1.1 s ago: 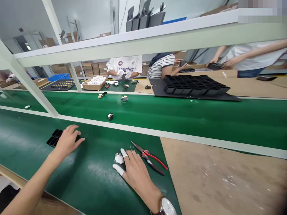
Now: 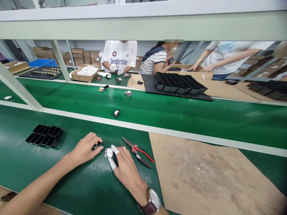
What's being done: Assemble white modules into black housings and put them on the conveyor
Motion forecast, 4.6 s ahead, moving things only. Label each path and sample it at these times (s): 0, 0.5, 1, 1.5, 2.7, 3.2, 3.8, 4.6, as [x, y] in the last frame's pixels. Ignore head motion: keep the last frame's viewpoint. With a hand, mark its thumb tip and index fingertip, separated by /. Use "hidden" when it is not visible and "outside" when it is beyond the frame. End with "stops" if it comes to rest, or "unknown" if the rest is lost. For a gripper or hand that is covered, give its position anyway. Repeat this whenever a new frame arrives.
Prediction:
white module: [109, 153] [105, 139] [98, 139] [100, 140] [108, 140] [102, 144] [96, 151] [89, 145]
black housing: [96, 145] [97, 143] [101, 152] [101, 152] [102, 153] [101, 155] [102, 155] [98, 157]
left hand: [102, 146]/[101, 143] [99, 152]/[101, 134] [100, 157]/[106, 139] [101, 157]/[107, 140] [102, 157]/[108, 140] [104, 161]/[108, 143] [102, 160]/[108, 142] [102, 162]/[108, 141]
right hand: [113, 155]/[111, 146] [116, 154]/[114, 143] [113, 159]/[110, 146] [113, 159]/[110, 145] [116, 160]/[110, 151] [116, 162]/[110, 162] [110, 160]/[107, 151] [110, 162]/[99, 154]

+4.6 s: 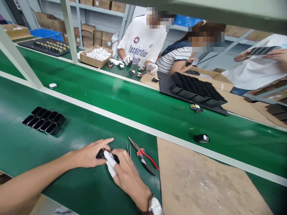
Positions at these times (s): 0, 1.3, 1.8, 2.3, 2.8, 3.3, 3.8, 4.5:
white module: [106, 154] [104, 163] [105, 168] [102, 167] [103, 166] [100, 166] [102, 167] [126, 178]
black housing: [101, 154] [98, 165] [98, 170] [95, 168] [96, 167] [94, 167] [95, 168] [123, 183]
metal tweezers: [129, 149] [122, 160] [121, 158] [119, 158] [120, 159] [119, 157] [124, 154] [137, 161]
left hand: [104, 160]/[114, 139] [105, 159]/[113, 142] [105, 161]/[114, 144] [106, 163]/[114, 143] [106, 162]/[114, 141] [106, 162]/[114, 141] [106, 163]/[114, 144] [108, 150]/[105, 150]
right hand: [114, 163]/[104, 152] [129, 168]/[120, 159] [129, 169]/[119, 163] [122, 164]/[118, 169] [129, 166]/[121, 172] [124, 163]/[118, 168] [129, 159]/[121, 153] [121, 149]/[116, 142]

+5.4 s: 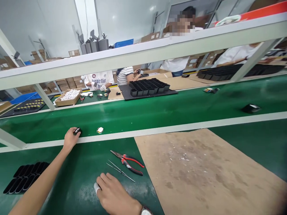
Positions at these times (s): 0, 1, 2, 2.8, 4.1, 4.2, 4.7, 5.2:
white module: [78, 130] [108, 138] stops
black housing: [78, 131] [107, 140] stops
white module: [100, 130] [96, 174] [102, 177] [109, 178] [112, 175] [111, 176] [109, 178] [107, 179]
black housing: hidden hidden [75, 165] [81, 171] [85, 174] [85, 174] [85, 176] [86, 177]
left hand: [80, 131]/[77, 128] [85, 180]/[85, 164] [77, 170]/[75, 173] [85, 174]/[85, 172] [88, 179]/[87, 160] [88, 179]/[86, 160] [87, 179]/[88, 161] [89, 181]/[90, 161]
right hand: [98, 195]/[102, 194] [102, 188]/[100, 193] [90, 185]/[88, 172] [97, 182]/[90, 165] [98, 178]/[90, 165] [98, 179]/[89, 166] [96, 179]/[90, 167] [97, 179]/[93, 173]

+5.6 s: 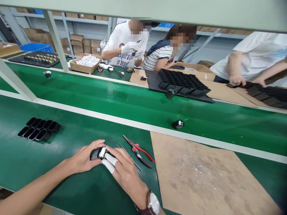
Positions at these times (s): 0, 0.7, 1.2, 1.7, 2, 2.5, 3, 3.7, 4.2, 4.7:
white module: [102, 153] [101, 155] [103, 155] [103, 156] stops
metal tweezers: [130, 158] [130, 158] [121, 153] [114, 161] [114, 160] stops
left hand: [100, 159]/[104, 140] [99, 159]/[106, 142] [102, 164]/[106, 140] [104, 168]/[106, 144] [104, 169]/[106, 145] [104, 169]/[108, 145] [100, 162]/[107, 142] stops
right hand: [108, 161]/[105, 159] [106, 160]/[103, 154] [128, 160]/[121, 151] [122, 168]/[117, 170] [125, 169]/[117, 170] [122, 168]/[115, 168] [125, 167]/[119, 172] [123, 165]/[117, 168] [120, 162]/[118, 170] [119, 161]/[115, 167]

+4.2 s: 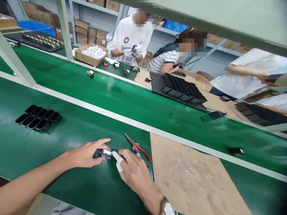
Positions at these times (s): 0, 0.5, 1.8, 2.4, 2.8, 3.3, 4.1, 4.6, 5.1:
white module: [107, 153] [107, 153] [106, 153] [107, 153] [105, 154] [105, 153] [107, 153] [107, 153] [106, 145]
black housing: [100, 153] [100, 153] [101, 154] [101, 154] [99, 154] [99, 153] [103, 153] [101, 153] [103, 147]
metal tweezers: [120, 155] [119, 155] [119, 155] [125, 153] [135, 158] [135, 158] [122, 153] [120, 150] [122, 155]
left hand: [102, 157]/[111, 139] [102, 158]/[111, 139] [102, 158]/[111, 139] [102, 158]/[111, 140] [102, 157]/[111, 140] [103, 157]/[111, 141] [103, 160]/[111, 142] [102, 157]/[107, 149] [103, 149]/[107, 146]
right hand: [123, 159]/[120, 166] [122, 158]/[118, 164] [120, 159]/[117, 164] [132, 159]/[125, 153] [113, 161]/[108, 154] [112, 160]/[105, 152] [123, 158]/[120, 150] [118, 162]/[111, 155] [126, 158]/[120, 151]

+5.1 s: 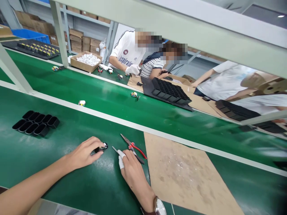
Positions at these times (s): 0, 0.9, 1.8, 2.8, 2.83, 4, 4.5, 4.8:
white module: [104, 146] [107, 148] [107, 148] [109, 147] [109, 147] [124, 106] stops
black housing: [101, 148] [104, 150] [103, 150] [105, 149] [106, 148] [121, 107] stops
white module: [82, 103] [82, 103] [82, 103] [82, 103] [82, 103] [82, 103] [120, 120] [104, 145]
left hand: [101, 150]/[105, 147] [101, 152]/[107, 144] [100, 152]/[106, 143] [101, 154]/[101, 155] [101, 153]/[101, 154] [137, 122]/[140, 115] [129, 124]/[125, 115] [107, 149]/[112, 138]
right hand: [123, 157]/[117, 151] [120, 160]/[113, 159] [120, 161]/[114, 163] [117, 154]/[116, 146] [119, 154]/[116, 148] [117, 150]/[118, 151] [120, 148]/[120, 147] [120, 150]/[118, 150]

